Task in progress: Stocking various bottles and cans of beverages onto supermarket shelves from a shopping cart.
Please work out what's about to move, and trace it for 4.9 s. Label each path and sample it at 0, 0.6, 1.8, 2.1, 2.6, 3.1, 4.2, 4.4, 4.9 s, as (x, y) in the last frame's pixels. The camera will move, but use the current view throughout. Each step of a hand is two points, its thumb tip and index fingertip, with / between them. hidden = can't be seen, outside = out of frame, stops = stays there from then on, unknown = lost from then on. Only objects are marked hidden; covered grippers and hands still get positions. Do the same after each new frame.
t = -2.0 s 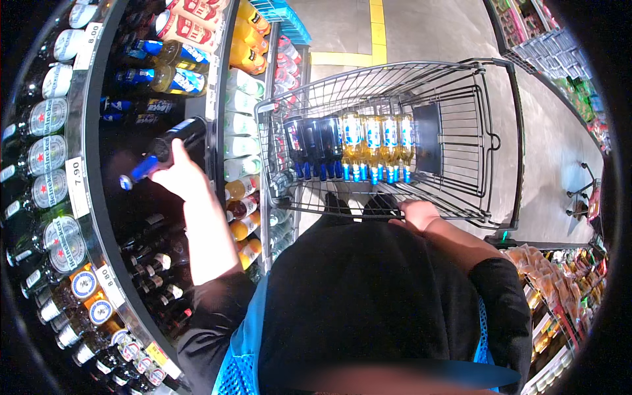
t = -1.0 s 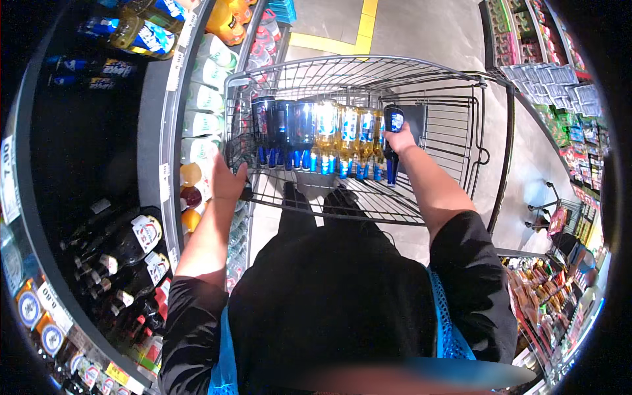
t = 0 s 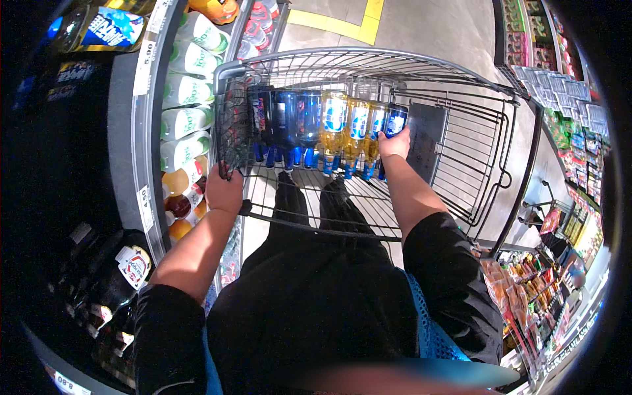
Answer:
dark blue beer bottle: (67, 73) (67, 73) (77, 144) (208, 217) (376, 153) (374, 129) (381, 134) (375, 132) hidden
dark blue beer bottle: (54, 95) (54, 95) (54, 95) (54, 95) (54, 95) (54, 95) (54, 95) (54, 95) (54, 117)
left hand: (234, 170)/(225, 165) (244, 166)/(232, 158) (249, 163)/(239, 159) (253, 159)/(241, 145) (242, 165)/(232, 158) (239, 165)/(229, 160) (240, 164)/(228, 159) (247, 162)/(235, 155) (251, 162)/(239, 153)
right hand: (381, 134)/(408, 127) (226, 104)/(197, 57) (79, 152)/(60, 145) (219, 266)/(211, 259) (375, 185)/(364, 178) (365, 161)/(362, 157) (371, 165)/(369, 160) (359, 165)/(352, 159) (61, 101)/(55, 75)

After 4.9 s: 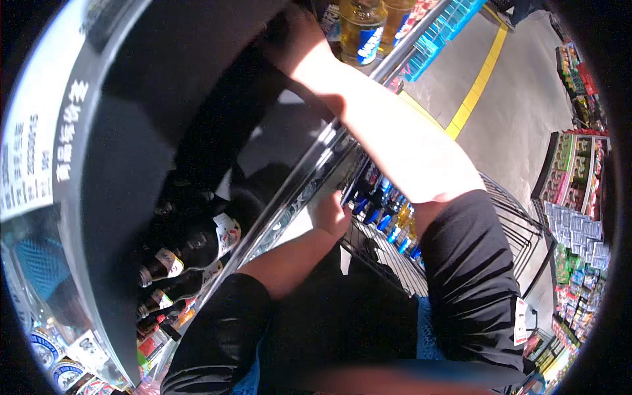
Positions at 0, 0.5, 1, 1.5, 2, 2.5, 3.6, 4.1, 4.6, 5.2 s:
dark blue beer bottle: (248, 34) (254, 67) (265, 116) (412, 249) (421, 222) (420, 218) (421, 218) (443, 228) stops
golden beer bottle with blue label: (362, 32) (362, 32) (362, 32) (362, 32) (362, 32) (362, 32) (362, 32) (362, 32) (353, 16) (371, 65)
right hand: (264, 36)/(278, 7) (242, 29)/(258, 7) (247, 122)/(263, 98) (422, 261)/(418, 238) (417, 224)/(409, 220) (418, 221)/(411, 217) (422, 223)/(417, 217) (416, 133)/(430, 107) (348, 14)/outside (353, 90)/(382, 37)

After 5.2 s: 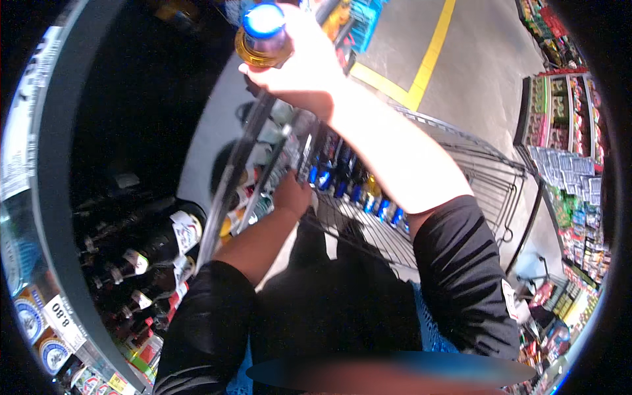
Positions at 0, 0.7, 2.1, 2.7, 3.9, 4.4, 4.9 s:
golden beer bottle with blue label: (264, 41) (376, 173) (375, 169) (369, 174) stops
golden beer bottle with blue label: (290, 7) (290, 7) (290, 7) (284, 0) (364, 164) stops
right hand: (251, 69)/(264, 13) (370, 190)/(360, 189) (362, 187)/(356, 183) outside (371, 168)/(353, 163) (359, 170)/(350, 167) (358, 173)/(352, 167)

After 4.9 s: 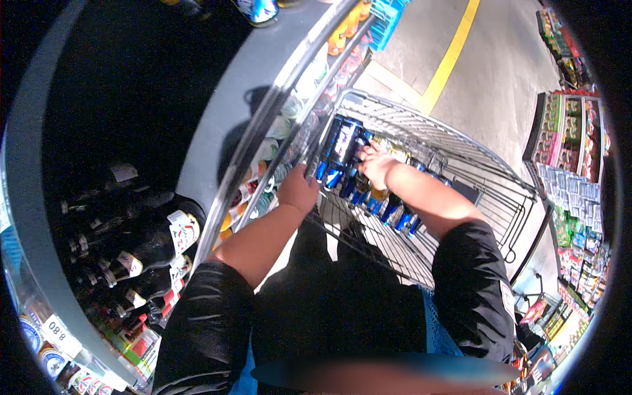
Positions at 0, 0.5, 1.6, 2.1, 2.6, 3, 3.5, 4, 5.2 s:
golden beer bottle with blue label: (258, 11) (259, 6) (324, 34) (366, 157) (355, 160) (357, 157) (358, 156) (367, 150) (367, 150)
golden beer bottle with blue label: hidden hidden hidden hidden hidden hidden outside outside (396, 43)
right hand: (366, 177)/(360, 170) outside (278, 70)/outside (366, 173)/(350, 161) (350, 170)/(339, 169) (354, 174)/(341, 169) (355, 176)/(341, 166) (333, 26)/(337, 2) (473, 56)/(474, 30)

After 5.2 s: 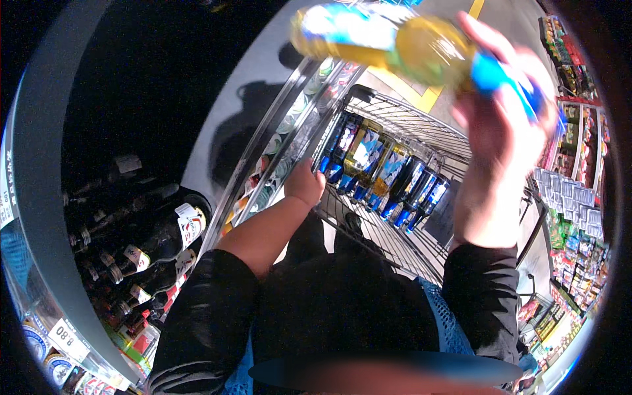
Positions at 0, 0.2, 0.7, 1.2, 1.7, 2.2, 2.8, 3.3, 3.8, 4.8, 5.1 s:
golden beer bottle with blue label: (415, 51) (437, 157) (353, 146) (339, 140) (336, 141) (337, 138) (338, 136) (337, 137) (337, 138) (340, 131) (339, 132)
right hand: (488, 74)/(490, 50) (495, 202)/(497, 171) (358, 180)/(349, 166) (330, 181)/(323, 172) (318, 179)/(317, 163) (324, 188)/(317, 164) (326, 184)/(316, 165) (321, 186)/(313, 173) (319, 171)/(330, 166) (317, 157)/(321, 155) (316, 159)/(322, 156)

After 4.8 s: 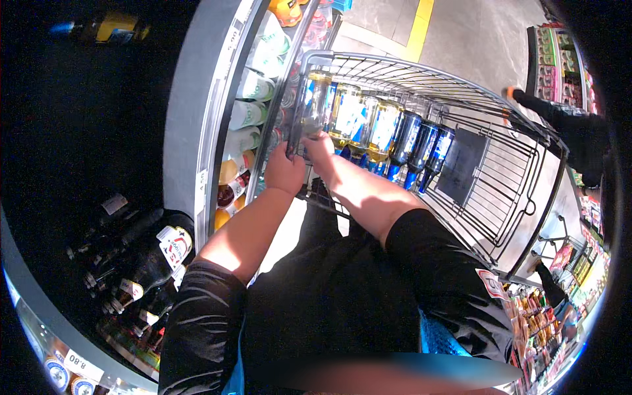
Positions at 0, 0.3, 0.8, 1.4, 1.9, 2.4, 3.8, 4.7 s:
golden beer bottle with blue label: (107, 29) (107, 29) (107, 29) hidden hidden (163, 58) (447, 162) (450, 171)
right hand: (301, 138)/(306, 135) (301, 140)/(307, 135) (319, 145)/(319, 136) (124, 36)/(125, 21) (117, 28)/(123, 11) (144, 13)/(156, 28) (446, 168)/(435, 162) (451, 176)/(440, 170)

